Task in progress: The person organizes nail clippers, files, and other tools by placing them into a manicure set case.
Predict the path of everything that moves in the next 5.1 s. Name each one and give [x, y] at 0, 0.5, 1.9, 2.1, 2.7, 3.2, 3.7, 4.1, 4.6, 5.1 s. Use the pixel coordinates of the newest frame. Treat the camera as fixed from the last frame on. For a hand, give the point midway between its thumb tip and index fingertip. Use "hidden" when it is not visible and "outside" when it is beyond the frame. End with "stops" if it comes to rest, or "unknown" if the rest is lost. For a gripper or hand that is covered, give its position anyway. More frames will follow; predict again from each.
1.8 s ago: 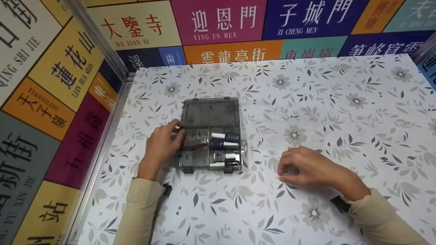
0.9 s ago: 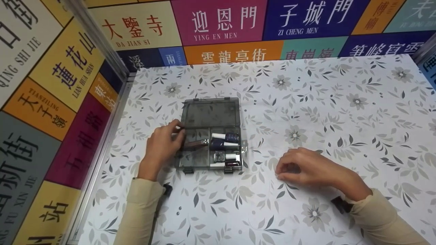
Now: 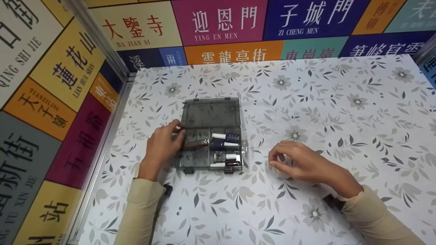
tiny clear nail piece: [270, 162] [259, 155] [217, 155] [212, 151] [205, 155] [204, 157] hidden hidden hidden hidden
right hand: [275, 161] [265, 155] [223, 153] [219, 150] [210, 154] [210, 156] [216, 156] [235, 151] [256, 150] [280, 150]

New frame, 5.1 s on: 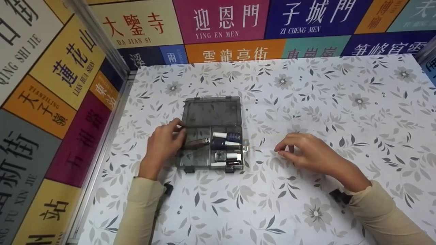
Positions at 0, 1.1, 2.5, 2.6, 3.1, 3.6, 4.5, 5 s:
tiny clear nail piece: hidden [290, 178] [283, 167] [281, 164] [270, 159] [261, 156] [239, 158] [229, 156]
right hand: [281, 150] [296, 176] [290, 167] [289, 165] [276, 158] [263, 154] [246, 156] [235, 154]

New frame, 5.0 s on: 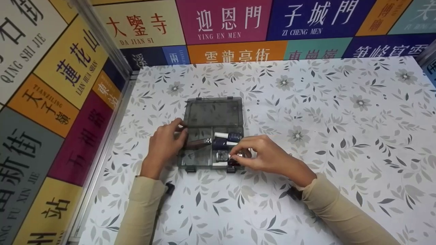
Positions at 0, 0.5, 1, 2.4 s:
tiny clear nail piece: [230, 156] [222, 152] [215, 152] hidden
right hand: [237, 154] [228, 151] [220, 151] [216, 144]

